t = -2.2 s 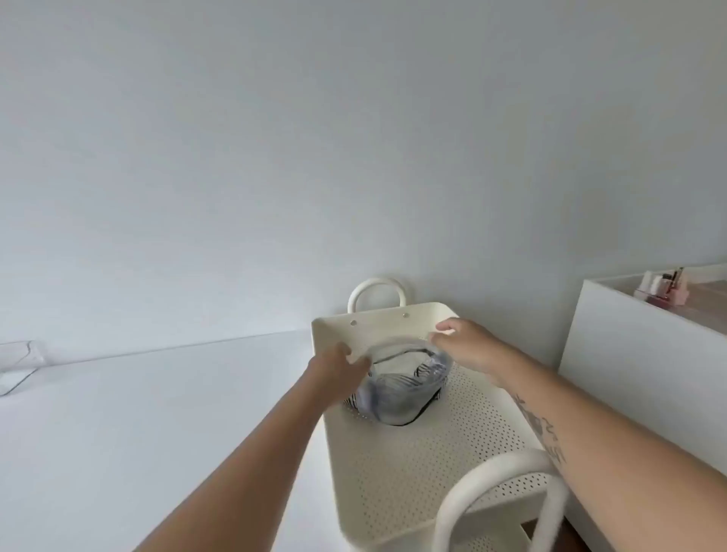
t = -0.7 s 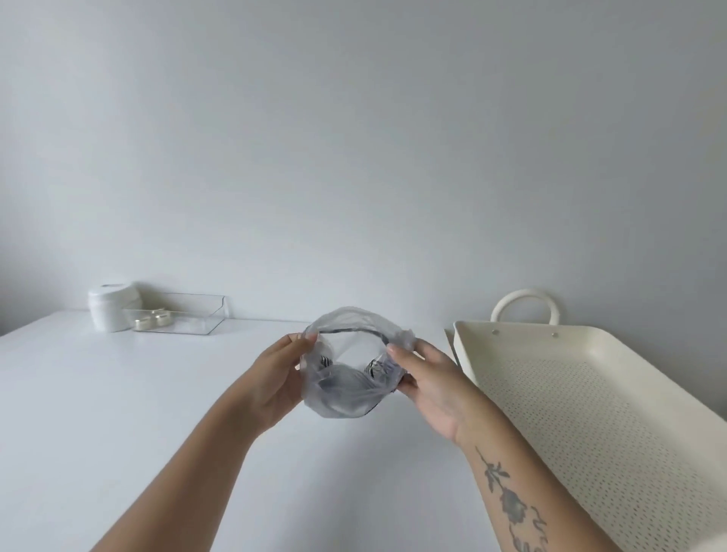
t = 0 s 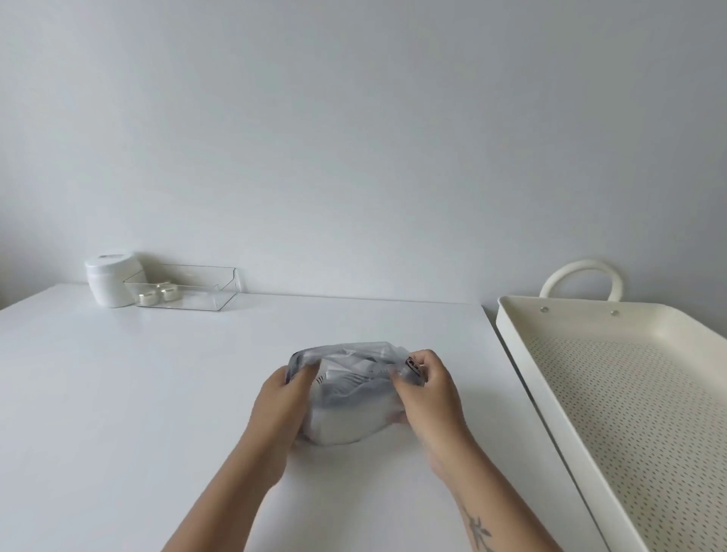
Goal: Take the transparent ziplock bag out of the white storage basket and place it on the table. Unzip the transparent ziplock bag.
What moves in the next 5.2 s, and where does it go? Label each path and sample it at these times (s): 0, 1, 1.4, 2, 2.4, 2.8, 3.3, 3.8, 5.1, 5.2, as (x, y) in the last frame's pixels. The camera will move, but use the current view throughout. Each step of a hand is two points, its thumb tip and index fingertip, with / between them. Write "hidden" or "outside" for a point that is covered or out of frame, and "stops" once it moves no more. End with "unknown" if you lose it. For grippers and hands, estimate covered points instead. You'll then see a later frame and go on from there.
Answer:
transparent striped ziplock bag: (353, 390) (338, 366) (364, 367) (359, 360) (352, 351) (342, 358) (350, 359) (345, 357) (321, 359) (318, 358)
left hand: (318, 361)/(320, 382) (315, 375)/(300, 373) (315, 384)/(300, 386) (294, 355)/(291, 356) (303, 357)/(294, 342) (262, 360)/(265, 350) (301, 358)/(286, 365) (296, 360)/(287, 335) (342, 383)/(345, 384) (338, 382)/(341, 384)
right hand: (394, 372)/(399, 372) (390, 375)/(396, 371) (415, 368)/(425, 368) (412, 362)/(412, 348) (414, 351)/(417, 351) (424, 370)/(415, 366) (400, 364)/(410, 370) (416, 368)/(407, 362) (362, 378)/(362, 376) (364, 380)/(361, 381)

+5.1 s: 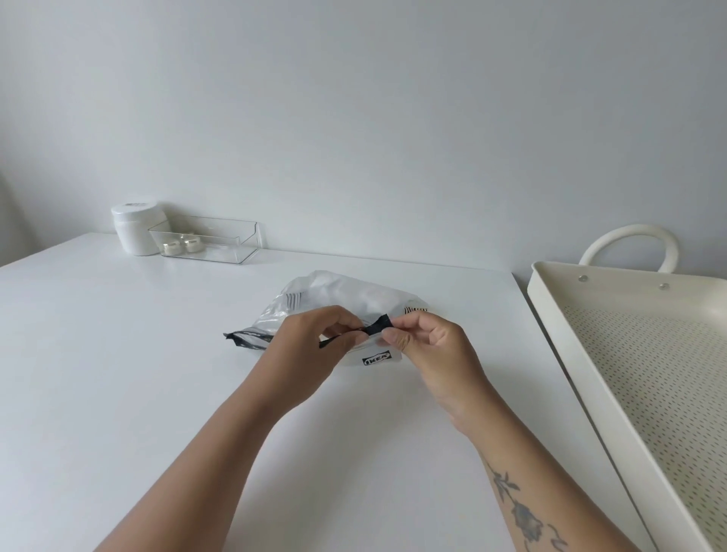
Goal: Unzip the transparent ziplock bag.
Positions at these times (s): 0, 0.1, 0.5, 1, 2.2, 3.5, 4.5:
transparent striped ziplock bag: (341, 307) (338, 307) (331, 317) (332, 319) (338, 317) (347, 319) (360, 317)
left hand: (362, 333)/(365, 334) (358, 332)/(361, 334) (364, 345)/(361, 351) (365, 349)/(361, 354) (360, 343)/(359, 351) (353, 338)/(352, 349) (357, 335)/(356, 345)
right hand: (383, 330)/(383, 327) (385, 333)/(382, 333) (380, 341)/(378, 343) (376, 347)/(375, 347) (382, 342)/(386, 349) (391, 345)/(388, 336) (393, 343)/(399, 350)

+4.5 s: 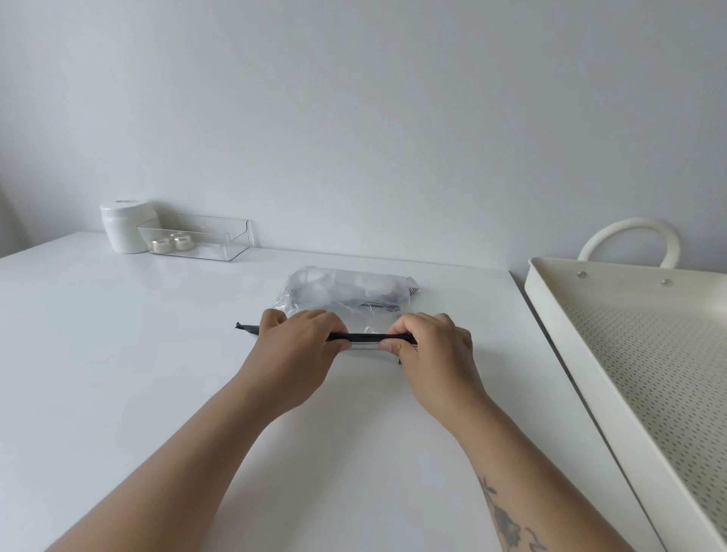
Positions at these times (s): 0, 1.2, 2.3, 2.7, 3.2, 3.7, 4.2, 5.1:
transparent striped ziplock bag: (346, 308) (331, 307) (361, 306) (366, 304) (367, 309) (368, 308) (372, 307) (375, 310)
left hand: (343, 327)/(342, 338) (325, 320)/(323, 333) (346, 324)/(346, 330) (342, 329)/(340, 331) (348, 339)/(346, 337) (340, 341)/(340, 334) (345, 341)/(342, 338) (331, 357)/(343, 311)
right hand: (382, 335)/(387, 343) (400, 323)/(415, 334) (378, 334)/(381, 338) (404, 327)/(400, 335) (373, 337)/(379, 345) (381, 333)/(384, 341) (372, 337)/(376, 342) (374, 344)/(376, 347)

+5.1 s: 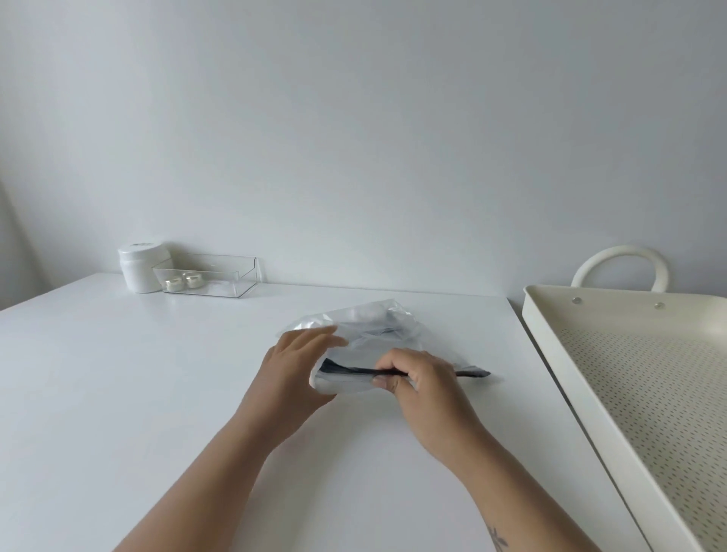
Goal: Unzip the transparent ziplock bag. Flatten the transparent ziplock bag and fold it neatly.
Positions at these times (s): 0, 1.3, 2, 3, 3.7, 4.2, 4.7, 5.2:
transparent striped ziplock bag: (377, 344) (372, 369) (386, 404) (391, 407) (398, 408) (400, 411) stops
left hand: (338, 391)/(347, 345) (334, 358)/(331, 336) (345, 352)/(337, 334) (353, 381)/(339, 351) (379, 372)/(371, 334) (384, 376)/(378, 346) (385, 380)/(377, 349) (385, 368)/(376, 341)
right hand: (377, 378)/(379, 380) (389, 361)/(385, 327) (424, 340)/(431, 334) (375, 357)/(380, 331) (393, 365)/(390, 336) (399, 364)/(391, 338) (398, 367)/(391, 341) (403, 351)/(397, 331)

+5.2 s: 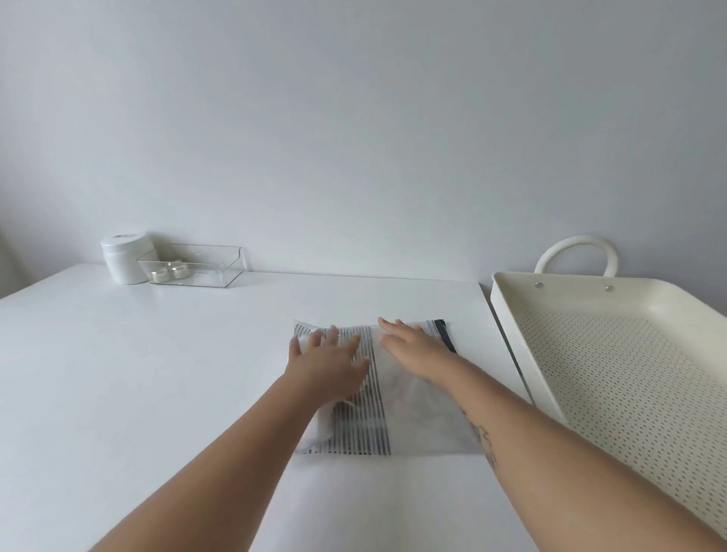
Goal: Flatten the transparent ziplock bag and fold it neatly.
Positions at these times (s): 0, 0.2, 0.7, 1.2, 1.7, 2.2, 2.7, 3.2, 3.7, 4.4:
transparent striped ziplock bag: (383, 389) (379, 389) (382, 393) (376, 398) (378, 395) (378, 399) (384, 402) (378, 398) (379, 408) (378, 418)
left hand: (365, 354)/(356, 328) (359, 358)/(354, 324) (373, 394)/(360, 368) (367, 371)/(358, 336) (373, 374)/(359, 342) (352, 388)/(347, 355) (344, 371)/(338, 344) (354, 378)/(333, 346) (367, 375)/(352, 331) (362, 402)/(365, 363)
right hand: (381, 337)/(376, 319) (378, 357)/(372, 328) (380, 393)/(375, 364) (378, 361)/(376, 331) (379, 361)/(377, 334) (361, 394)/(357, 361) (408, 350)/(403, 321) (366, 358)/(363, 333) (405, 367)/(394, 329) (426, 398)/(437, 387)

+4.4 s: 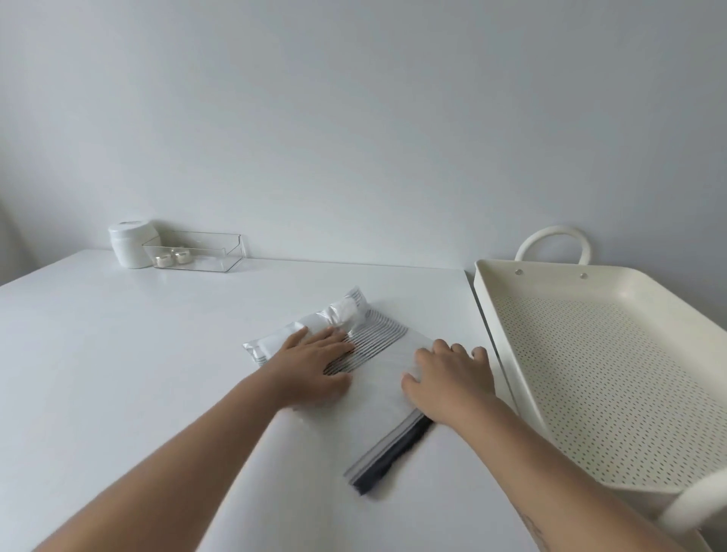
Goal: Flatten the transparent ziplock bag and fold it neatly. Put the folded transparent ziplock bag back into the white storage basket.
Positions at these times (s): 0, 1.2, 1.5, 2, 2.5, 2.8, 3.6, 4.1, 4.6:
transparent striped ziplock bag: (366, 385) (347, 377) (349, 381) (351, 380) (357, 360) (358, 312) (602, 220) (646, 277) (615, 249)
left hand: (351, 370)/(355, 338) (353, 387)/(340, 348) (355, 393)/(339, 355) (344, 453)/(345, 412) (328, 383)/(328, 384) (336, 239)/(338, 249) (596, 93)/(593, 104) (624, 183)/(631, 187) (614, 202)/(621, 205)
right hand: (408, 367)/(419, 360) (373, 380)/(368, 343) (370, 389)/(369, 354) (379, 459)/(374, 427) (401, 384)/(396, 394) (409, 251)/(403, 260) (687, 103)/(684, 103) (702, 190)/(697, 185) (678, 213)/(665, 216)

